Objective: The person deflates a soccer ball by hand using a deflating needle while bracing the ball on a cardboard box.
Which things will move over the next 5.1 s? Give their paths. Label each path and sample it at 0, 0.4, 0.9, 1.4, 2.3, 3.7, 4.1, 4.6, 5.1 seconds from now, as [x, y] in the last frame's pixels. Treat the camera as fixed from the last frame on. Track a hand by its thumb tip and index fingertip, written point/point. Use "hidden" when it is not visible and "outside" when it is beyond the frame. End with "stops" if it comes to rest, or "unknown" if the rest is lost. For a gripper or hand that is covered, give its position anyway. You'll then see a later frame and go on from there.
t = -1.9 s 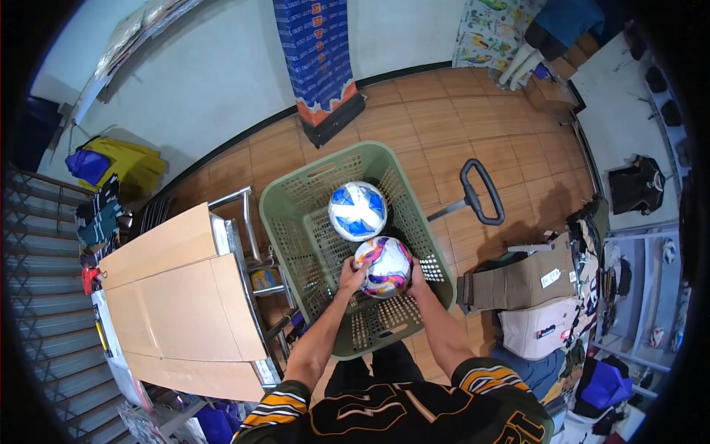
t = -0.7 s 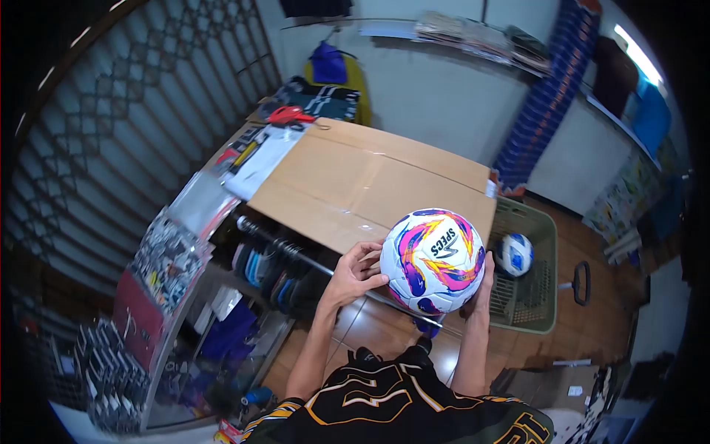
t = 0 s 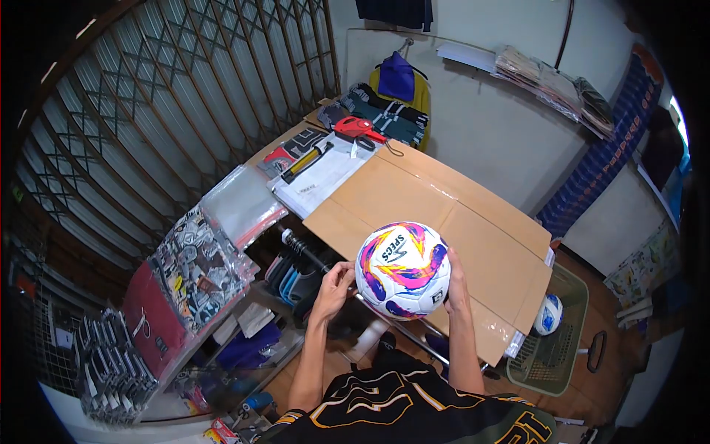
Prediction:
white soccer ball with pink, purple and orange pattern: [403, 271] [377, 225] [355, 201] [354, 202] [361, 193] [467, 259] [483, 257] stops
small metal deflating needle: hidden hidden hidden hidden [353, 149] [516, 266] [509, 248] stops
left hand: [353, 269]/[357, 269] [334, 224]/[343, 225] [321, 211]/[318, 210] [322, 207]/[322, 208] [321, 202]/[324, 202] [454, 230]/[453, 212] [483, 267]/[483, 223] [489, 266]/[486, 223] [489, 266]/[485, 224]
right hand: [451, 249]/[435, 245] [415, 201]/[405, 203] [372, 167]/[380, 168] [362, 157]/[366, 159] [353, 157]/[354, 155] [519, 264]/[524, 262] [511, 251]/[515, 244] stops

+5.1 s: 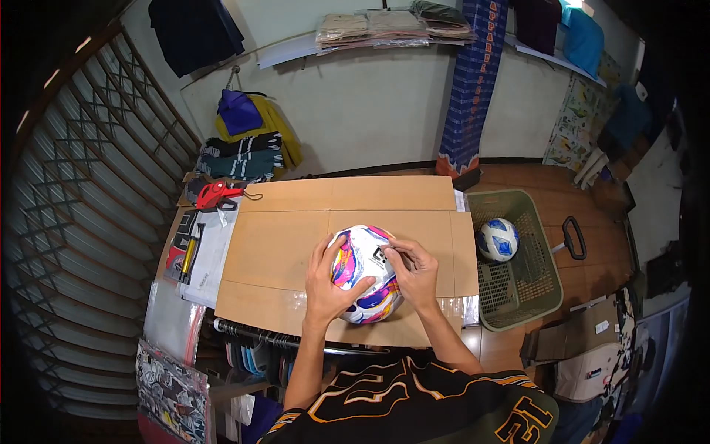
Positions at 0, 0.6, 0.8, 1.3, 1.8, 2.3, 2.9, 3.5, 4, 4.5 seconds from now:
white soccer ball with pink, purple and orange pattern: [365, 273] [365, 274] [367, 274] [369, 272] [367, 274] [361, 270] [370, 270] [372, 272] [370, 270] [390, 279]
left hand: [373, 280]/[344, 240] [371, 280]/[342, 240] [372, 282]/[343, 241] [373, 281]/[344, 240] [372, 280]/[343, 240] [354, 266]/[330, 234] [331, 247]/[343, 242] [369, 298]/[342, 236] [366, 294]/[341, 238] [386, 300]/[361, 243]
right hand: [388, 252]/[388, 241] [383, 253]/[381, 242] [385, 253]/[380, 238] [383, 253]/[383, 234] [380, 255]/[386, 241] [383, 259]/[389, 234] [374, 279]/[416, 238] [369, 295]/[411, 242] [368, 293]/[412, 238] [386, 297]/[423, 243]

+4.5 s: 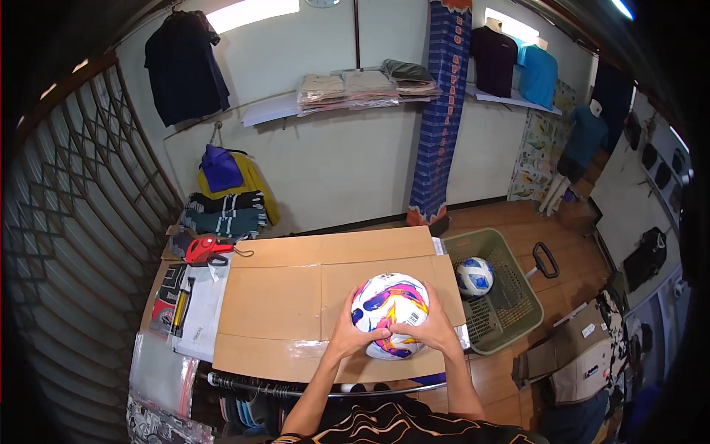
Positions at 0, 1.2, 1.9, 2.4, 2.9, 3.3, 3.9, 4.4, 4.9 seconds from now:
right hand: [392, 329]/[415, 282] [402, 329]/[431, 282] [407, 335]/[427, 281] [405, 328]/[424, 279] unknown

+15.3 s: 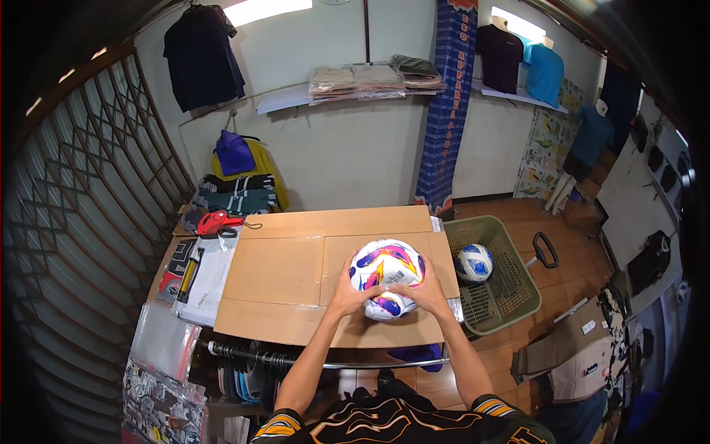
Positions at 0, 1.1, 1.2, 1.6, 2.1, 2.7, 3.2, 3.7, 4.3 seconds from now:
white soccer ball with pink, purple and orange pattern: [387, 277] [412, 267] [412, 269] [407, 269] [412, 267] [413, 267] stops
left hand: [384, 289]/[358, 253] [419, 273]/[392, 251] [422, 273]/[394, 249] [414, 269]/[392, 249] [417, 268]/[394, 251] [415, 268]/[396, 250] stops
right hand: [392, 289]/[413, 252] [405, 88]/[407, 80] [396, 100]/[397, 92] [382, 106]/[383, 97] [396, 109]/[396, 102] [407, 110]/[407, 111] [412, 112]/[413, 113] unknown

